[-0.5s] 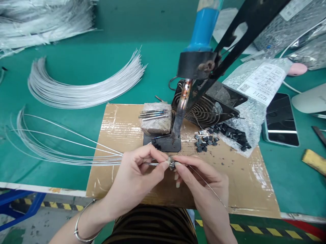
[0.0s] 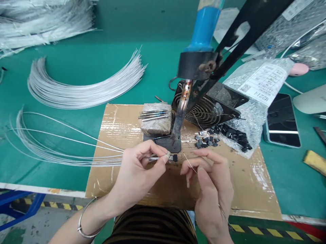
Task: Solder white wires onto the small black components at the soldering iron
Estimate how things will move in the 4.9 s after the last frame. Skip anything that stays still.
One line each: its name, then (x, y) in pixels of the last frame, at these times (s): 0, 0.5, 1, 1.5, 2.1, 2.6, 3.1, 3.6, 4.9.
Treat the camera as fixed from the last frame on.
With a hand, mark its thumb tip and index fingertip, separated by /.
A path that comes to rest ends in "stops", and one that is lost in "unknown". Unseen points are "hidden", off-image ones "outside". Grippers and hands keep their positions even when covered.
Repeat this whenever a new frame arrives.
pair of white wires: (76, 142) (77, 135) (77, 133) (77, 132) (74, 134) (73, 134) (73, 134) (71, 134) (69, 136)
small black component: (175, 158) (174, 149) (174, 145) (174, 144) (174, 145) stops
thin silver solder wire: (198, 174) (200, 181) (202, 176) (202, 176) (202, 177) (202, 177) (203, 179) (202, 180) (202, 182)
left hand: (169, 159)/(168, 166) (168, 150)/(167, 155) (170, 144)/(169, 148) (169, 145)/(168, 148) (169, 145)/(167, 149) stops
right hand: (200, 166)/(193, 158) (185, 163)/(188, 175) (185, 157)/(190, 169) (185, 157)/(190, 170) (184, 158)/(189, 170) (183, 159)/(188, 172) (183, 157)/(187, 171) (183, 159)/(187, 172) (181, 158)/(184, 169)

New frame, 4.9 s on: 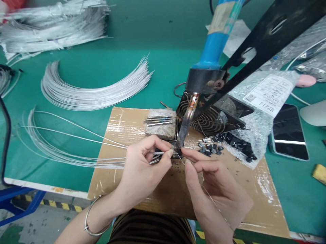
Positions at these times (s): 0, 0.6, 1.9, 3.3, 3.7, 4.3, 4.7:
right hand: (185, 165)/(188, 176) (186, 164)/(188, 176) (183, 163)/(185, 172) stops

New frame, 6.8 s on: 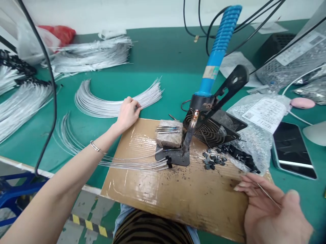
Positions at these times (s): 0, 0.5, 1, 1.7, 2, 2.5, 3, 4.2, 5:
thin silver solder wire: (266, 194) (261, 190) (239, 194) (205, 199) (202, 204) (209, 195) (205, 193) stops
pair of white wires: hidden (110, 112) (103, 134) (111, 145) (112, 141) (115, 140) stops
left hand: (140, 109)/(141, 111) (136, 104)/(137, 108) (137, 167)/(128, 174) (148, 171)/(137, 178) (155, 177)/(164, 172) (173, 174)/(169, 181) (176, 171)/(171, 180) (175, 175)/(172, 183) (176, 171)/(175, 179)
right hand: (294, 193)/(251, 182) (275, 183)/(250, 183) (225, 189)/(210, 193) (177, 184)/(181, 198) (175, 184)/(176, 199) (193, 174)/(180, 179) (178, 176)/(175, 174) (181, 175)/(178, 178) (182, 175)/(178, 173)

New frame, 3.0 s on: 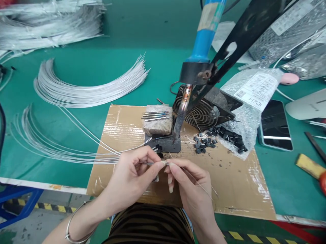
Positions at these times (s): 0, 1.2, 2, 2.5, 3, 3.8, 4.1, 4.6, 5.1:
thin silver solder wire: (198, 182) (198, 182) (197, 181) (198, 181) (199, 179) (231, 192) (234, 187) (238, 182) (207, 176)
small black component: hidden hidden hidden hidden hidden hidden (204, 149) (203, 156) (174, 160)
left hand: (166, 163)/(162, 172) (166, 166)/(162, 175) (167, 161)/(165, 171) (167, 164)/(164, 174) (167, 164)/(165, 173) (164, 161)/(165, 163) (164, 161)/(165, 166) (162, 159)/(164, 166) (167, 161)/(167, 169)
right hand: (169, 167)/(165, 166) (172, 166)/(168, 169) (172, 165)/(168, 164) (172, 167)/(169, 167) (174, 164)/(169, 168) (198, 156)/(200, 152) (207, 149)/(205, 151) (203, 154)/(204, 152) (176, 157)/(175, 157)

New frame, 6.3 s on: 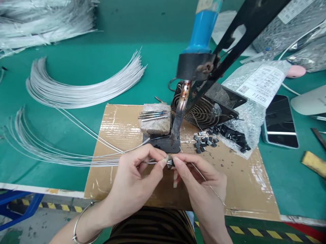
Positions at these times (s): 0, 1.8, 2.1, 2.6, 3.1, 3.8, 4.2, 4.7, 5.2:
pair of white wires: (84, 130) (85, 123) (86, 123) (85, 123) (84, 123) (83, 122) stops
small black component: (171, 163) (169, 146) (173, 146) stops
left hand: (167, 162)/(170, 170) (164, 146)/(164, 151) (166, 146)/(165, 151) (166, 145)/(166, 150) (167, 144)/(168, 149) (166, 146)/(167, 150) stops

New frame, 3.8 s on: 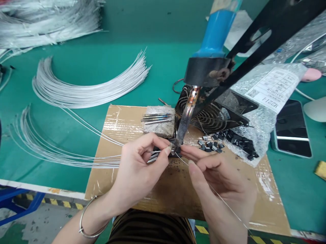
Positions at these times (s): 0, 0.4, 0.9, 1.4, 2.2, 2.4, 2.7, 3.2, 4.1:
thin silver solder wire: (215, 192) (215, 192) (212, 191) (212, 191) (210, 191) (210, 190) (210, 191) stops
right hand: (188, 165)/(192, 178) (189, 164)/(192, 177) (186, 164)/(191, 177) (187, 164)/(190, 177) (186, 165)/(189, 179) (186, 163)/(189, 176) (186, 163)/(188, 176) stops

